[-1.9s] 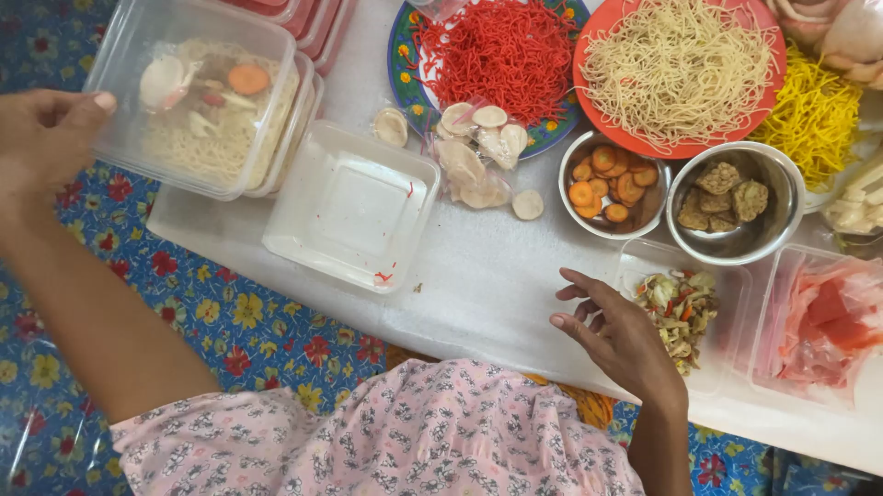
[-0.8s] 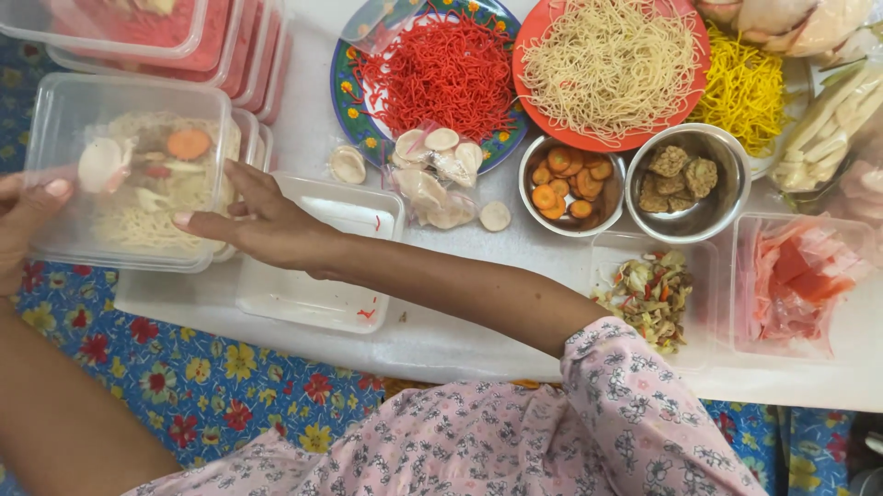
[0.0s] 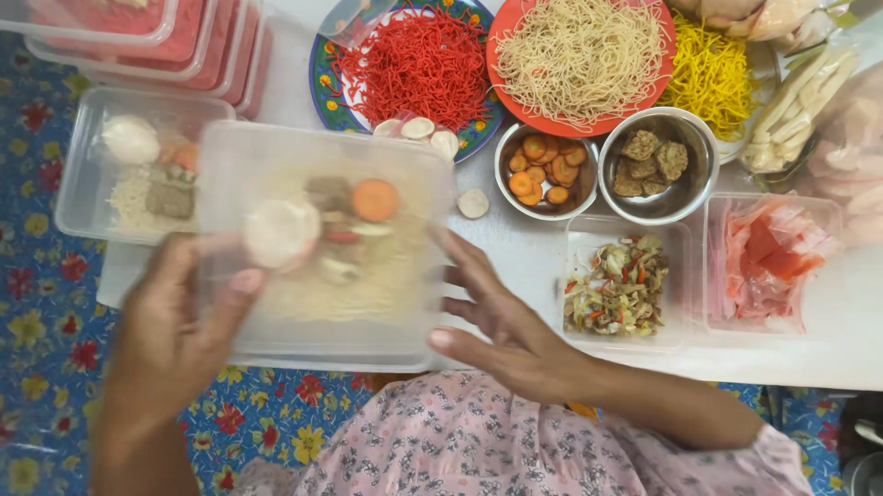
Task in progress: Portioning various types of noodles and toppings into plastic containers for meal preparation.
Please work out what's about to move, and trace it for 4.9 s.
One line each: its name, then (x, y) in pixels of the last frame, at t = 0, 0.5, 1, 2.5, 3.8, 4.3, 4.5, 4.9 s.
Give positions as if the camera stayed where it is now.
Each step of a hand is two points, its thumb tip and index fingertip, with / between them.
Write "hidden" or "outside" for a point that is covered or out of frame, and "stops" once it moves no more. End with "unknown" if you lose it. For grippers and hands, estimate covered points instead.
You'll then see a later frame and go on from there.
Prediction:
clear plastic container of noodles and toppings: (326, 245) (491, 299) (486, 295) (483, 287) stops
clear square plastic lid: (323, 245) (494, 301) (487, 298) (493, 101) (487, 105) stops
small plastic sachet of red sauce: hidden hidden hidden (814, 239) (820, 236) (524, 284) (506, 288) (498, 279)
left hand: (250, 277)/(243, 248) (447, 309)/(420, 304) (441, 311)/(420, 266) (447, 128)/(440, 85) (463, 232)/(469, 197) (508, 302)/(506, 258) (495, 291)/(496, 269) (498, 284)/(499, 272)
right hand: (436, 334)/(430, 229) (569, 355)/(558, 297) (560, 362)/(570, 287) (810, 237)/(817, 221) (821, 234)/(857, 212) (552, 281)/(554, 238) (523, 281)/(522, 227) (513, 266)/(514, 218)

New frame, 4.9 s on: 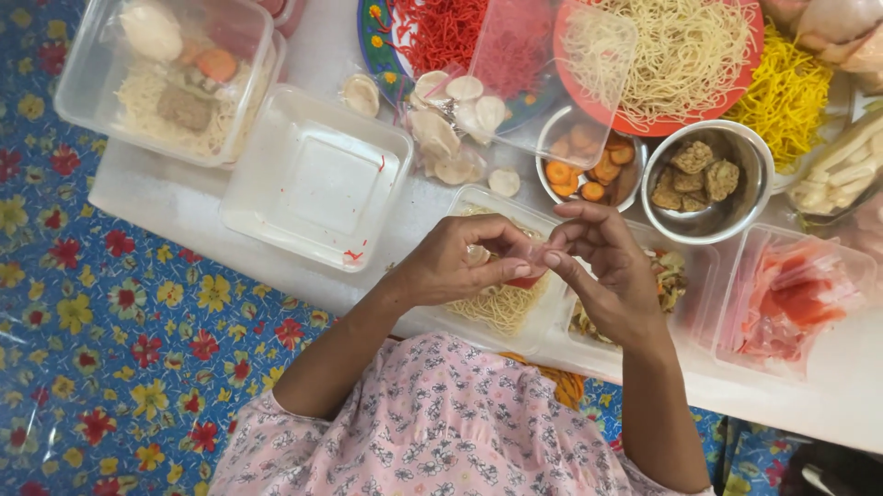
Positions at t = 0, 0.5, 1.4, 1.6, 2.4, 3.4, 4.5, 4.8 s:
small plastic sachet of red sauce: (530, 269) (541, 260) (549, 260) (556, 262) (539, 261) (539, 261) (534, 260) (544, 264)
left hand: (531, 274)/(534, 261) (535, 261)/(541, 254) (549, 253)/(558, 238) (548, 249)/(554, 246) (536, 243)/(537, 249) (533, 245)/(535, 247) (533, 243)/(530, 246) (546, 256)/(542, 259)
right hand: (548, 258)/(561, 207) (567, 258)/(581, 209) (547, 261)/(552, 253) (548, 263)/(557, 244) (559, 266)/(561, 264) (558, 266)/(557, 264) (554, 267)/(555, 264) (549, 278)/(557, 261)

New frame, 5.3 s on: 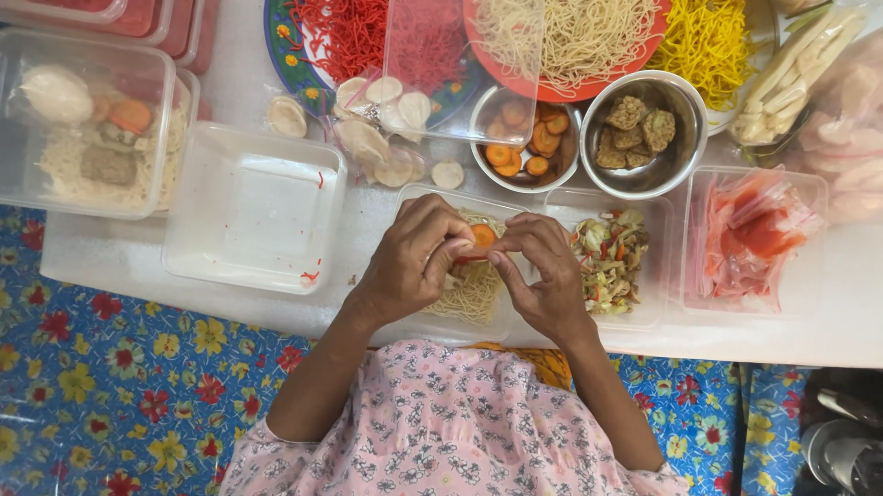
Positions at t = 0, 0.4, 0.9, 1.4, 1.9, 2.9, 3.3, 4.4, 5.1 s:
left hand: (472, 241)/(471, 243) (460, 235)/(460, 238) (475, 243)/(474, 245) (455, 230)/(455, 236) (472, 243)/(472, 246) (475, 245)/(475, 248) (463, 239)/(462, 239) (463, 239)/(462, 239) (476, 245)/(475, 247)
right hand: (492, 252)/(494, 251) (503, 251)/(508, 239) (487, 252)/(490, 251) (506, 249)/(506, 238) (485, 252)/(487, 249) (489, 257)/(490, 254) (498, 247)/(499, 244) (507, 246)/(508, 241) (490, 252)/(489, 252)

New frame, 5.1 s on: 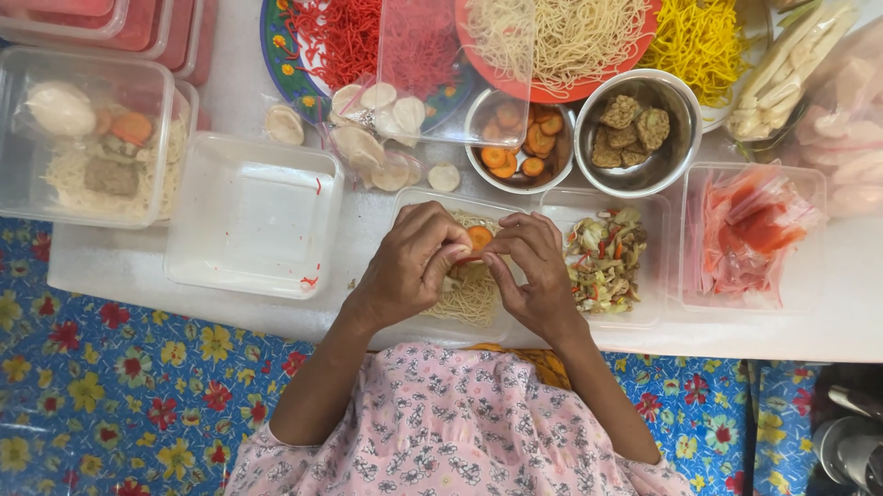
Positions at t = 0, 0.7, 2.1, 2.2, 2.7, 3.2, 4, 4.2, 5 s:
small plastic sachet of red sauce: (473, 255) (477, 257) (469, 250) (469, 248) (474, 257) (473, 253) (473, 255) (477, 265) (476, 275)
left hand: (469, 245)/(468, 247) (478, 253)/(473, 251) (455, 240)/(455, 243) (453, 239)/(453, 242) (470, 247)/(470, 250) (464, 245)/(463, 245) (447, 252)/(449, 251) (446, 272)/(447, 271) (461, 291)/(457, 291)
right hand: (485, 252)/(484, 253) (481, 259)/(480, 256) (484, 248)/(487, 247) (489, 248)/(491, 245) (479, 256)/(480, 253) (487, 256)/(490, 242) (505, 247)/(505, 247) (503, 252)/(503, 251) (489, 250)/(489, 244)

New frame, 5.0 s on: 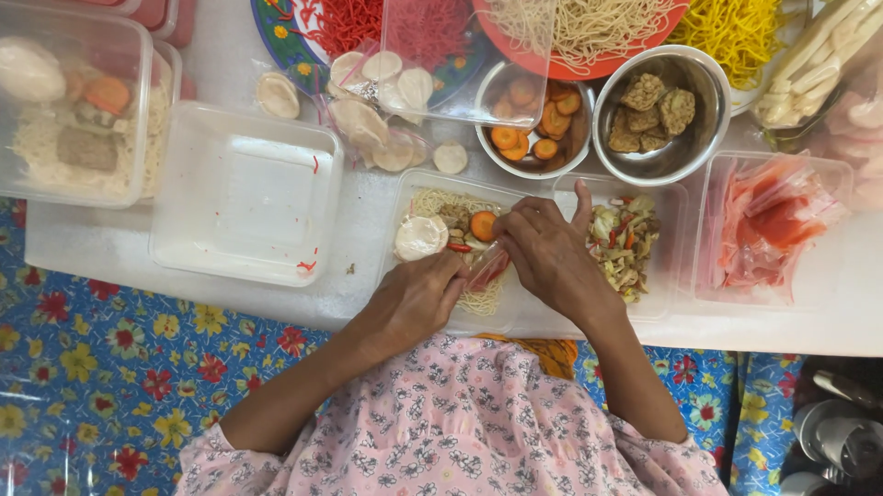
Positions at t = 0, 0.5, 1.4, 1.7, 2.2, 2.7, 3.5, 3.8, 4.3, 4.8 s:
clear square plastic lid: (468, 47) (468, 47) (468, 47) (468, 47) (468, 47) (468, 47) (468, 41) (468, 34) (487, 53) (478, 264)
left hand: (469, 282)/(464, 282) (475, 281)/(465, 281) (469, 279)/(460, 277) (471, 279)/(458, 278) (461, 267)/(459, 263) (441, 249)/(438, 232) (398, 78)/(376, 36) (405, 50)/(383, 17) (399, 58)/outside (392, 254)/(395, 202)
right hand: (499, 239)/(499, 232) (496, 259)/(505, 244) (495, 244)/(501, 240) (494, 244)/(500, 240) (491, 248)/(493, 240) (489, 253)/(491, 245) (520, 146)/(532, 101) (517, 127)/(522, 90) (564, 165)/(570, 128) (556, 298)/(550, 277)

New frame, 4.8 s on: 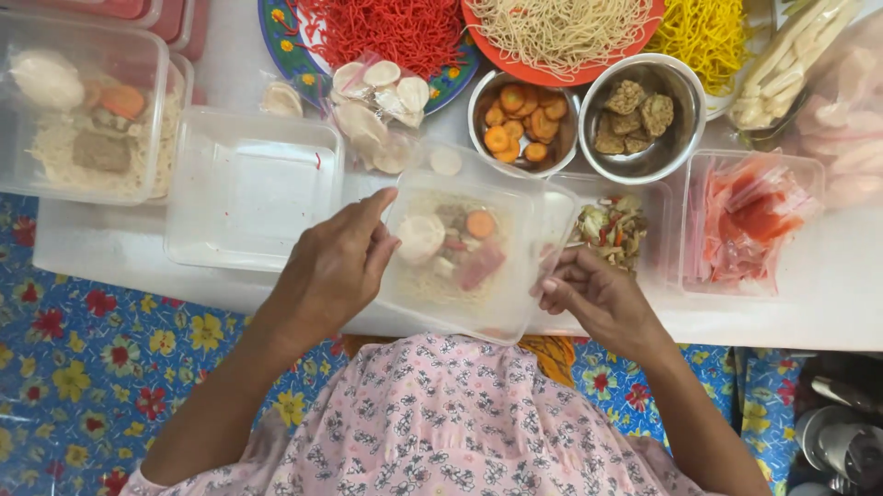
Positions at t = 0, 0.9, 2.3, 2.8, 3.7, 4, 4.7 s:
clear plastic container of noodles and toppings: (453, 252) (452, 245) (452, 264) (382, 261) (24, 116) (29, 112) outside
clear square plastic lid: (473, 245) (451, 240) (451, 267) (376, 264) (12, 109) (17, 107) outside
small plastic sachet of red sauce: (479, 266) (479, 266) (479, 288) (408, 290) (86, 149) (89, 147) (48, 126)
left hand: (391, 240)/(394, 190) (384, 248)/(377, 199) (399, 258)/(391, 234) (316, 269)/(320, 225) outside outside outside
right hand: (549, 283)/(542, 265) (524, 278)/(533, 226) (512, 290)/(508, 240) (434, 278)/(421, 246) (57, 101)/(116, 78) (61, 102)/(128, 62) (320, 298)/(292, 272)

